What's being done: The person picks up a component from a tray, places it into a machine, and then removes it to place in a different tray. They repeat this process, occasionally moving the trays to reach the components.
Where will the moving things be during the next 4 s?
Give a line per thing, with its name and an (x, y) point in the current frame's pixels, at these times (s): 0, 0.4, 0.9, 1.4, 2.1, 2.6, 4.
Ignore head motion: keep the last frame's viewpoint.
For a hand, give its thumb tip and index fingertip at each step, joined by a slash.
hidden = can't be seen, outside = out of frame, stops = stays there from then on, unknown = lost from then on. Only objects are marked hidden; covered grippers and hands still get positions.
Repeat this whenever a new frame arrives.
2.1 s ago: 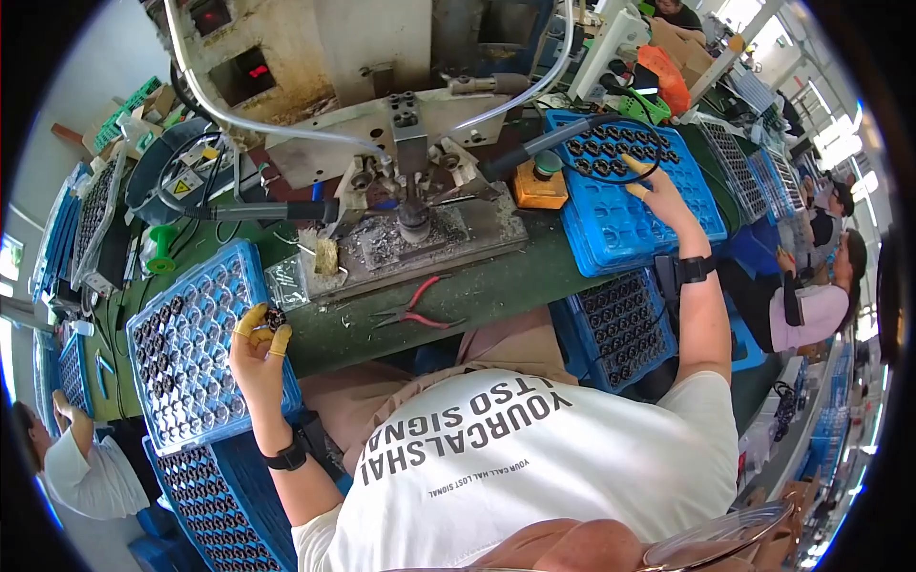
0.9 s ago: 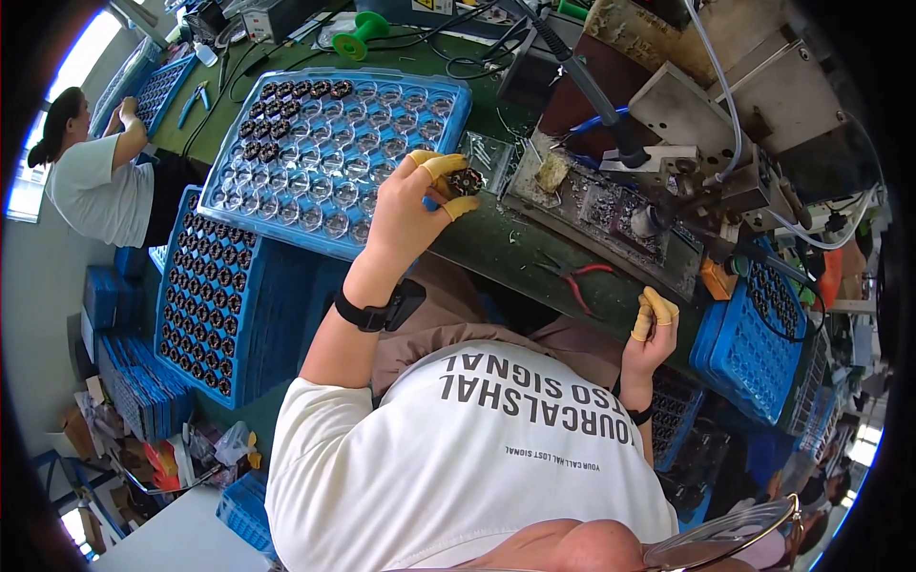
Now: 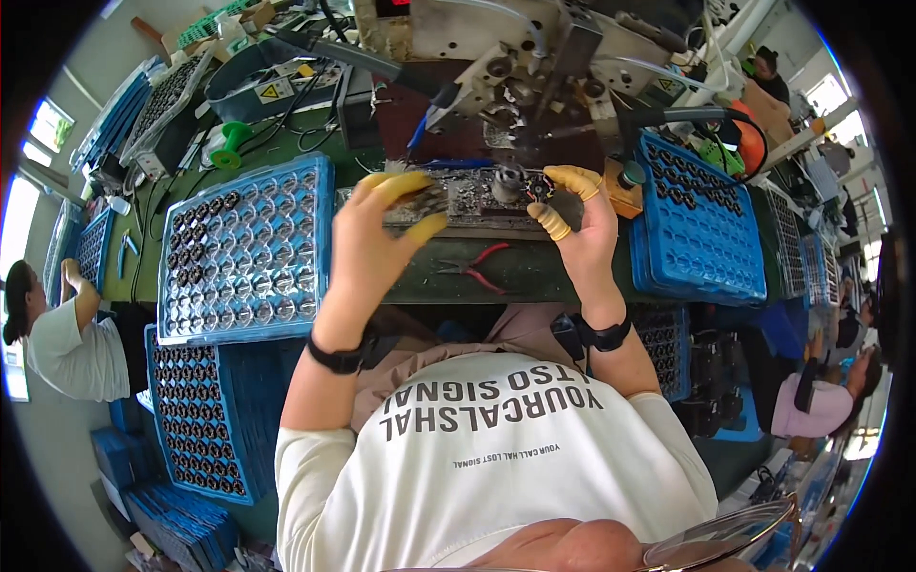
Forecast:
round black coil component: (538, 187) (588, 216) (605, 193) (619, 191) (732, 212) (697, 204) hidden
round black coil component: (417, 204) (503, 170) (505, 174) stops
round black coil component: hidden hidden hidden hidden (187, 252) (272, 245) (322, 246)
left hand: (436, 220)/(421, 182) (513, 189)/(501, 155) (512, 191)/(497, 157) (341, 230)/(335, 200) (187, 253)/(179, 247) (280, 260)/(266, 231) (331, 260)/(313, 232)
right hand: (528, 206)/(549, 174) (574, 231)/(597, 202) (594, 206)/(615, 182) (614, 195)/(628, 181) (728, 220)/(732, 207) (706, 215)/(714, 195) (549, 268)/(547, 257)

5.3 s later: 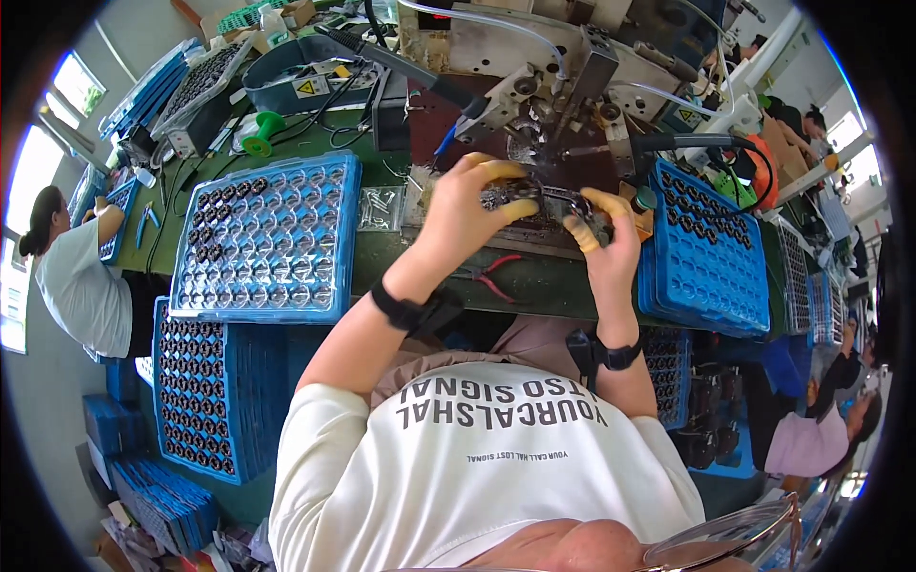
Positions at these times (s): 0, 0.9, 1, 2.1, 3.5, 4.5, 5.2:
round black coil component: (580, 209) (600, 239) (599, 239) (537, 215) (635, 218) (724, 243) (721, 242)
round black coil component: (512, 193) (524, 186) (525, 186) (500, 206) (524, 195) stops
round black coil component: hidden hidden hidden hidden (222, 252) (292, 240) (328, 239)
left hand: (519, 207)/(508, 172) (534, 205)/(525, 174) (535, 207)/(527, 175) (516, 210)/(516, 183) (227, 260)/(220, 247) (304, 254)/(294, 225) (348, 247)/(336, 223)
right hand: (563, 219)/(585, 195) (583, 249)/(605, 228) (582, 249)/(604, 228) (521, 232)/(539, 194) (630, 220)/(643, 207) (718, 248)/(726, 236) (631, 284)/(638, 272)

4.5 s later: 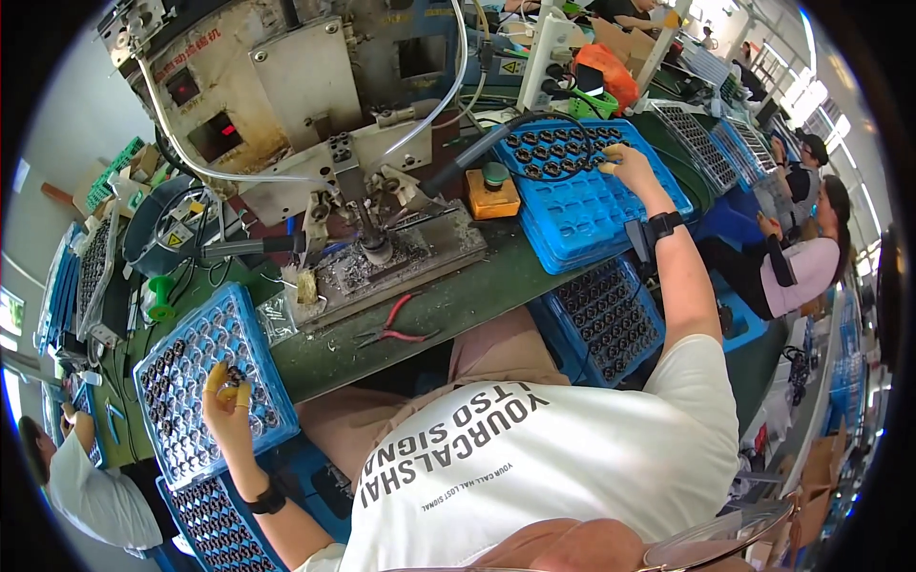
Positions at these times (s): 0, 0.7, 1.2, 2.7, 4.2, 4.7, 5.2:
round black coil component: (374, 240) (374, 240) (374, 240) (466, 237) (624, 168) (615, 159) (615, 159)
round black coil component: (233, 376) (260, 359) (255, 359) (366, 242) (377, 242) stops
left hand: (243, 387)/(223, 367) (273, 363)/(253, 349) (266, 366)/(242, 350) (387, 247)/(364, 223) (168, 421)/(157, 415) (158, 422)/(145, 414) (223, 407)/(202, 391)
right hand: (602, 167)/(605, 151) (519, 261)/(515, 249) (451, 311)/(443, 291) (464, 250)/(474, 221) (613, 175)/(618, 161) (611, 165)/(616, 142) (499, 267)/(493, 269)

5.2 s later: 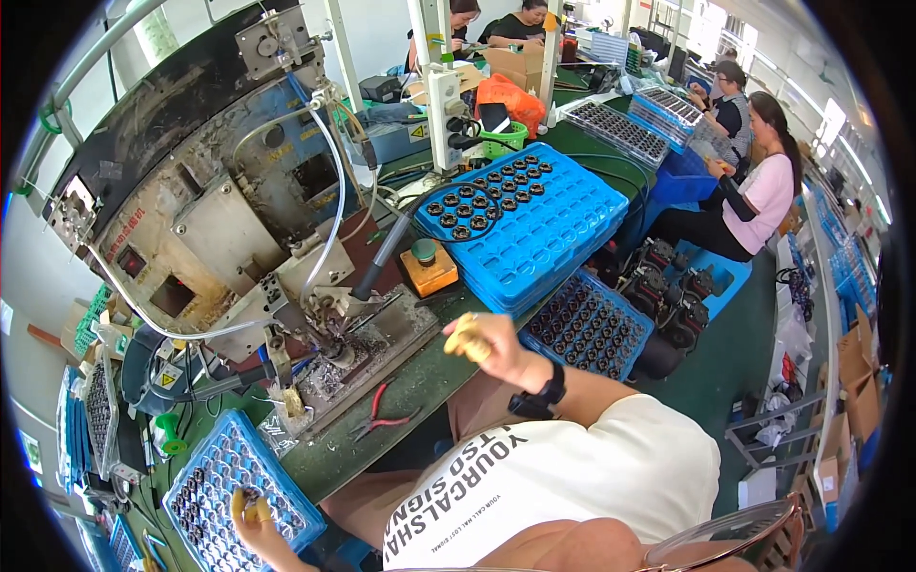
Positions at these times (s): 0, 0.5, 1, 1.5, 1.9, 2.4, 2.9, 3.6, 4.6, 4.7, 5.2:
round black coil component: (338, 350) (338, 350) (338, 350) (338, 350) (377, 318) (437, 351) (430, 268) (489, 258) (545, 182) (545, 182) hidden
round black coil component: (250, 498) (272, 490) (278, 482) (282, 481) (289, 438) (334, 347) stops
round black coil component: hidden hidden hidden hidden hidden hidden hidden (189, 504) (257, 480) (266, 478) (278, 470)
left hand: (253, 523)/(230, 513) (284, 487)/(260, 479) (296, 481)/(272, 474) (299, 479)/(275, 473) (312, 429)/(283, 415) (355, 349)/(330, 332) (351, 380)/(296, 351) (200, 504)/(193, 506) (270, 486)/(245, 473) (280, 479)/(255, 468) (293, 473)/(268, 465)
right hand: (455, 338)/(452, 341) (420, 362)/(421, 379) (426, 357)/(428, 372) (369, 340)/(364, 321) (381, 333)/(380, 303) (435, 364)/(435, 336) (430, 279)/(429, 251) (497, 261)/(486, 241) (564, 182)/(562, 161) (565, 179)/(562, 157) (420, 370)/(406, 350)

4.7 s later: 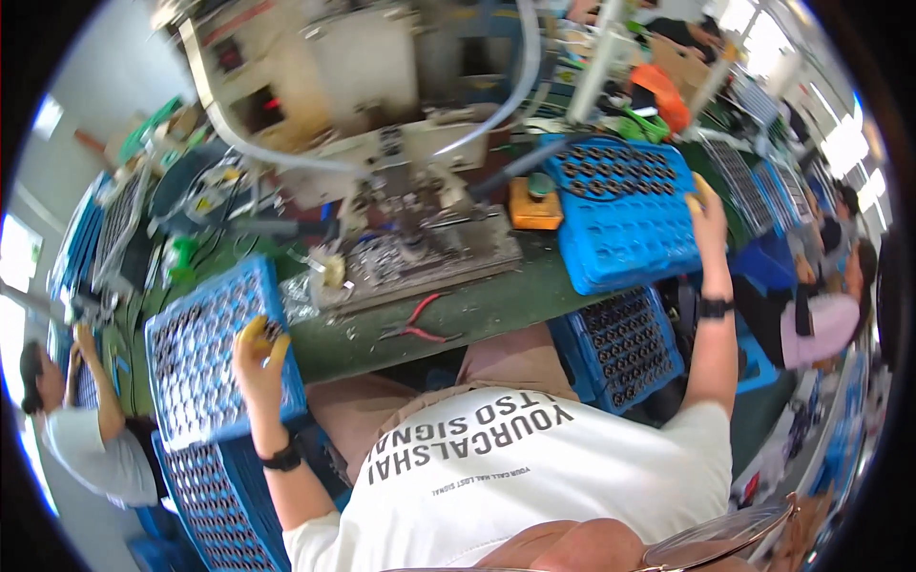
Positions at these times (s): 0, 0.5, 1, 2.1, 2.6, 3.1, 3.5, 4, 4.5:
round black coil component: (412, 236) (412, 236) (412, 236) (412, 236) (417, 230) (478, 237) (528, 242) (536, 203) (542, 202)
round black coil component: (268, 332) (285, 330) (292, 332) (294, 334) (294, 334) (396, 244) (417, 230) stops
left hand: (281, 339)/(261, 318) (299, 338)/(278, 320) (305, 337)/(284, 322) (309, 340)/(285, 324) (309, 340)/(285, 324) (408, 261)/(384, 232) (434, 244)/(412, 218) (441, 241)/(410, 210) (190, 349)/(181, 342)
right hand: (690, 197)/(696, 177) (482, 295)/(481, 269) (480, 293)/(478, 265) (415, 249)/(427, 219) (415, 251)/(433, 210) (475, 255)/(484, 219) (520, 254)/(537, 225) (536, 208)/(547, 182) (546, 207)/(556, 183)

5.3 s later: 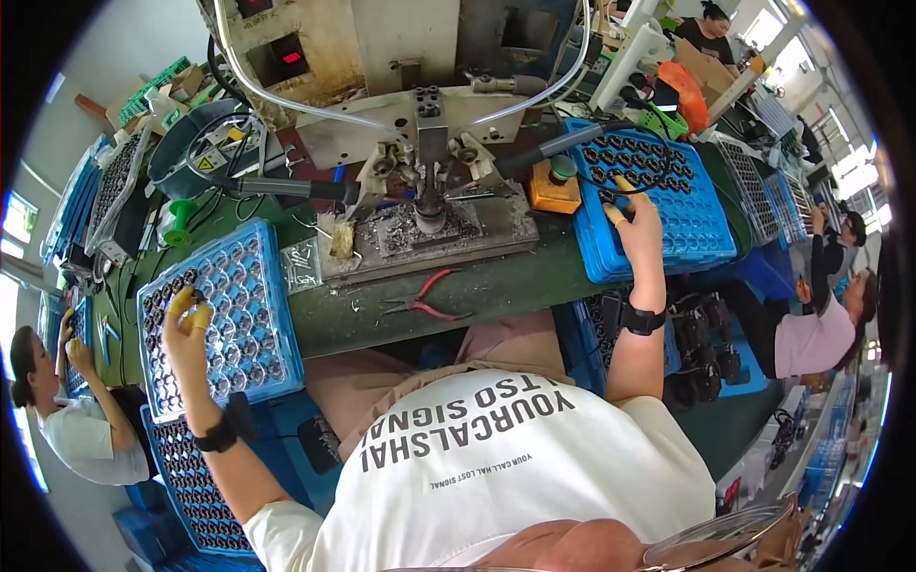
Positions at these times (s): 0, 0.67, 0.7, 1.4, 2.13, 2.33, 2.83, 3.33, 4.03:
round black coil component: (429, 209) (429, 209) (429, 209) (429, 209) (429, 209) (430, 199) (524, 222) (559, 205) (587, 218)
round black coil component: (193, 299) (273, 304) (274, 303) (298, 317) (293, 312) (283, 301) (415, 208) (424, 202) (426, 209)
left hand: (204, 309)/(189, 288) (289, 311)/(267, 293) (291, 312)/(268, 292) (314, 323)/(292, 305) (308, 321)/(287, 302) (301, 306)/(272, 292) (446, 214)/(420, 185) (448, 219)/(415, 183) (158, 318)/(152, 306)
right hand: (608, 208)/(621, 192) (619, 201)/(632, 194) (620, 201)/(632, 195) (635, 200)/(637, 192) (487, 242)/(491, 224) (432, 220)/(446, 182) (513, 236)/(531, 208) (548, 215)/(569, 190) (587, 227)/(586, 203)

